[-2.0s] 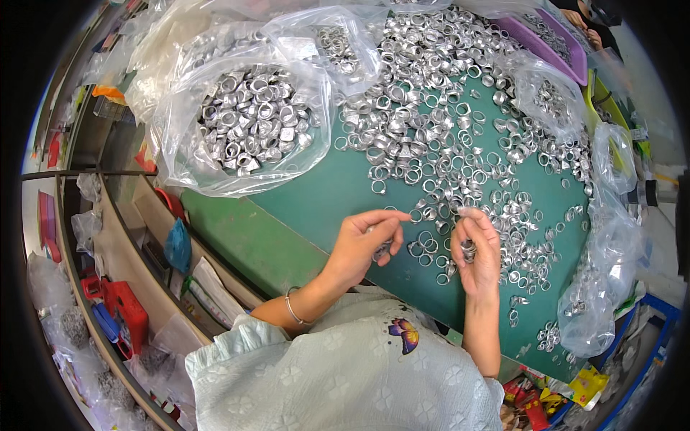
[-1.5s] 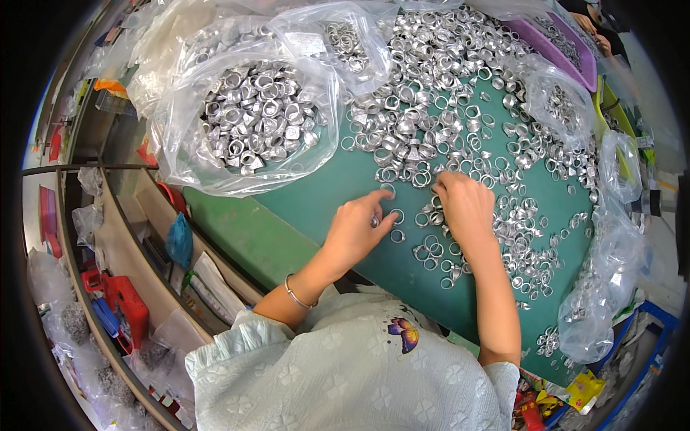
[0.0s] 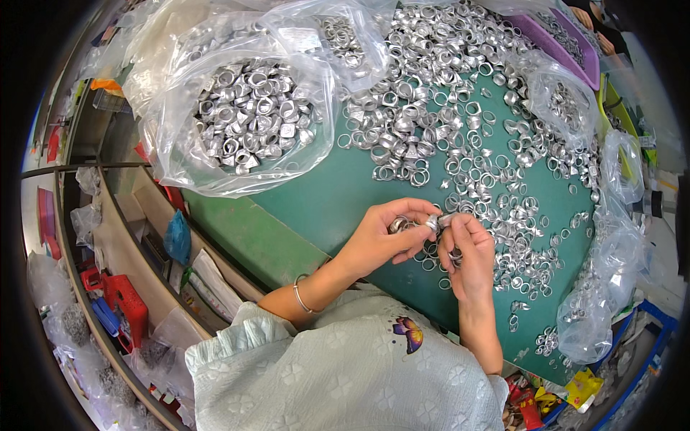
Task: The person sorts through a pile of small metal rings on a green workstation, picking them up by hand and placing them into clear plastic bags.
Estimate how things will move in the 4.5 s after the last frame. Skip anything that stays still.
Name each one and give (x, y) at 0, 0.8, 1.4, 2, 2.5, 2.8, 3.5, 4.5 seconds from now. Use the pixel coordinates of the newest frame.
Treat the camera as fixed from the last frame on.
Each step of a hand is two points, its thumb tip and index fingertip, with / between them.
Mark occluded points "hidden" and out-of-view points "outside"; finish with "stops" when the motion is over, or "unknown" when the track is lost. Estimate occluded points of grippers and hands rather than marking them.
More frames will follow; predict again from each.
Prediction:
large handful of silver rings: (401, 225) (365, 215) (367, 211) (369, 207) (375, 217) hidden hidden (448, 257)
left hand: (427, 229)/(437, 215) (391, 206)/(400, 199) (379, 186)/(373, 166) (385, 206)/(383, 187) (395, 217)/(399, 195) (386, 199)/(388, 179) (448, 174)/(445, 164) (465, 221)/(476, 244)
right hand: (457, 220)/(442, 223) (408, 189)/(421, 176) (409, 192)/(420, 180) (407, 193)/(409, 189) (414, 210)/(416, 209) (476, 197)/(479, 190) (492, 216)/(489, 204) (469, 261)/(488, 238)

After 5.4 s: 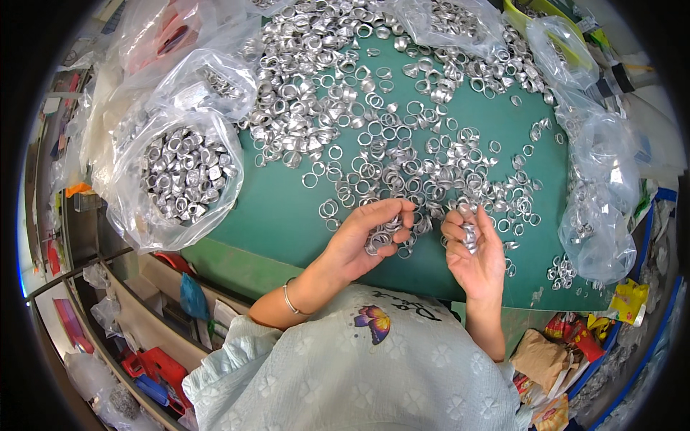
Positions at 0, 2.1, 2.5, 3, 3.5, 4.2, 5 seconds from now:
large handful of silver rings: (383, 235) (400, 260) (401, 271) (403, 256) (411, 262) (407, 260) (396, 264)
small handful of silver rings: (469, 236) (454, 265) (451, 265) (455, 271) (456, 266) (463, 267) (460, 282)
left hand: (392, 201)/(411, 205) (430, 267)/(439, 248) (432, 274)/(445, 256) (432, 286)/(432, 200) (424, 281)/(436, 201) (429, 276)/(439, 231) (414, 273)/(430, 254)
right hand: (484, 206)/(467, 208) (465, 239)/(445, 217) (464, 238)/(441, 227) (455, 237)/(442, 232) (426, 267)/(429, 243) (433, 256)/(438, 246) (430, 270)/(441, 264)

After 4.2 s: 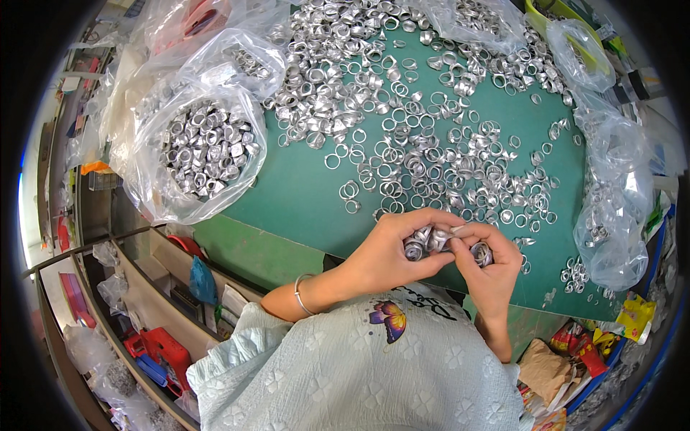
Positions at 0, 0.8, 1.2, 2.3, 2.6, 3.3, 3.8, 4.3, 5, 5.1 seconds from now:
large handful of silver rings: (426, 242) (414, 245) (418, 241) (440, 243) (422, 228) (425, 240) (424, 246) (403, 201) (396, 184) (394, 183)
small handful of silver rings: (481, 254) (477, 268) (474, 261) (488, 262) (489, 246) (470, 245) (473, 247) (521, 205) (591, 73) (585, 67)
left hand: (446, 261)/(458, 215) (432, 256)/(449, 236) (443, 257)/(450, 231) (452, 256)/(473, 202) (451, 239)/(460, 217) (454, 249)/(459, 227) (452, 249)/(461, 230) (429, 208)/(430, 200) (421, 186)/(421, 181) (419, 185)/(419, 181)
right hand: (451, 241)/(456, 231) (448, 255)/(459, 248) (446, 249)/(457, 240) (453, 255)/(467, 230) (512, 212)/(485, 217) (479, 217)/(472, 193) (487, 224)/(481, 201) (531, 181)/(522, 176) (602, 64)/(594, 61) (596, 55)/(589, 56)

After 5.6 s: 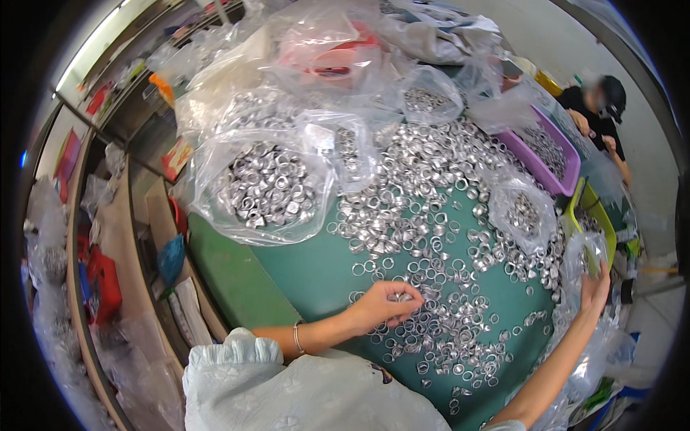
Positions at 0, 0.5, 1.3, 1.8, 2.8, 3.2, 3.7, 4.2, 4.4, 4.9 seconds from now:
large handful of silver rings: (400, 297) (343, 191) hidden hidden hidden hidden hidden hidden hidden hidden
small silver ring: hidden hidden hidden hidden hidden (478, 392) (483, 421) hidden hidden hidden
left hand: (418, 305)/(420, 304) (341, 167)/(353, 163) (389, 354)/(414, 347) (397, 313)/(412, 308) (439, 347)/(449, 342) (448, 356)/(459, 354) (442, 382)/(458, 378) (417, 373)/(432, 372) (408, 365)/(421, 365) (449, 359)/(460, 355)
right hand: (602, 261)/(598, 254) (523, 333)/(530, 313) (413, 388)/(439, 370) (452, 382)/(466, 377) (453, 359)/(458, 351) (479, 395)/(484, 381) (482, 420)/(485, 415) (476, 391)/(485, 389) (478, 387)/(483, 388) (484, 377)/(492, 377)

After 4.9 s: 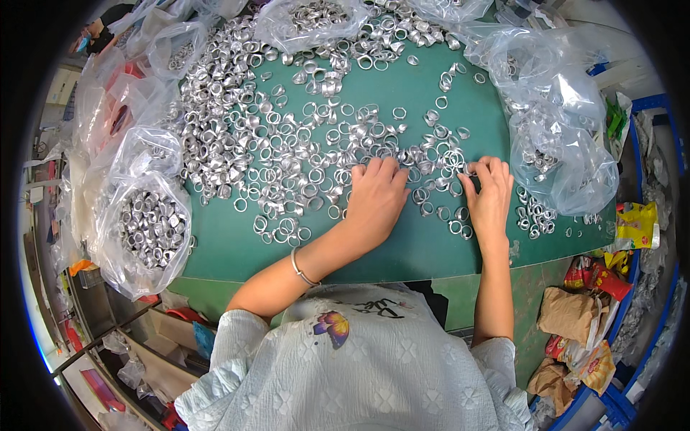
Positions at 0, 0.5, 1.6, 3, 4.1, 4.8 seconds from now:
few silver rings: hidden (470, 167) (491, 188) hidden (433, 221) hidden
left hand: (403, 192)/(407, 179) (404, 183)/(412, 158) (390, 212)/(393, 201) (397, 235)/(408, 223) (367, 231)/(362, 209) (306, 182)/(312, 163)
right hand: (464, 176)/(471, 169) (468, 178)/(471, 168) (501, 191)/(492, 182) (499, 203)/(493, 223) (435, 198)/(430, 218) (397, 170)/(374, 155)

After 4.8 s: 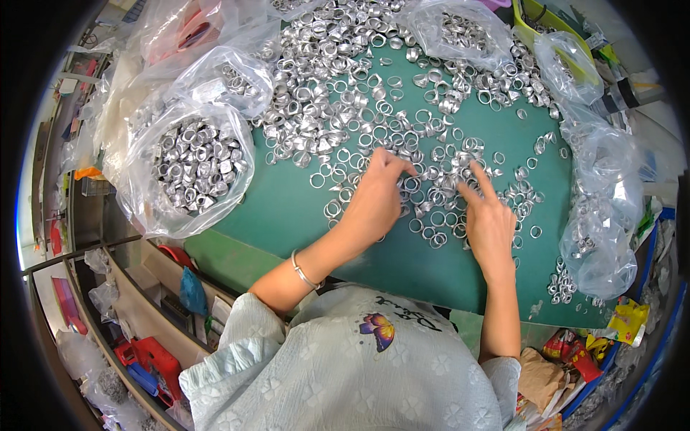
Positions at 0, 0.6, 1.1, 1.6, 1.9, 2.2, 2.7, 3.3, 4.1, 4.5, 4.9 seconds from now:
few silver rings: hidden hidden hidden hidden (495, 250) (501, 261) (499, 271) hidden hidden hidden hidden
left hand: (393, 186)/(408, 171) (393, 186)/(397, 158) (370, 214)/(380, 194) (358, 211)/(366, 194) (372, 164)/(371, 153) (376, 158)/(375, 147) (362, 146)/(358, 142) (378, 153)/(376, 141) (488, 261)/(502, 255) (477, 163)/(483, 153) (499, 171)/(504, 165)
right hand: (478, 208)/(463, 186) (466, 207)/(456, 185) (497, 213)/(495, 196) (474, 247)/(470, 230) (482, 232)/(480, 217) (490, 242)/(487, 230) (484, 249)/(485, 237) (485, 239)/(486, 227) (499, 256)/(494, 246) (558, 288)/(557, 286) (548, 255)/(535, 259)

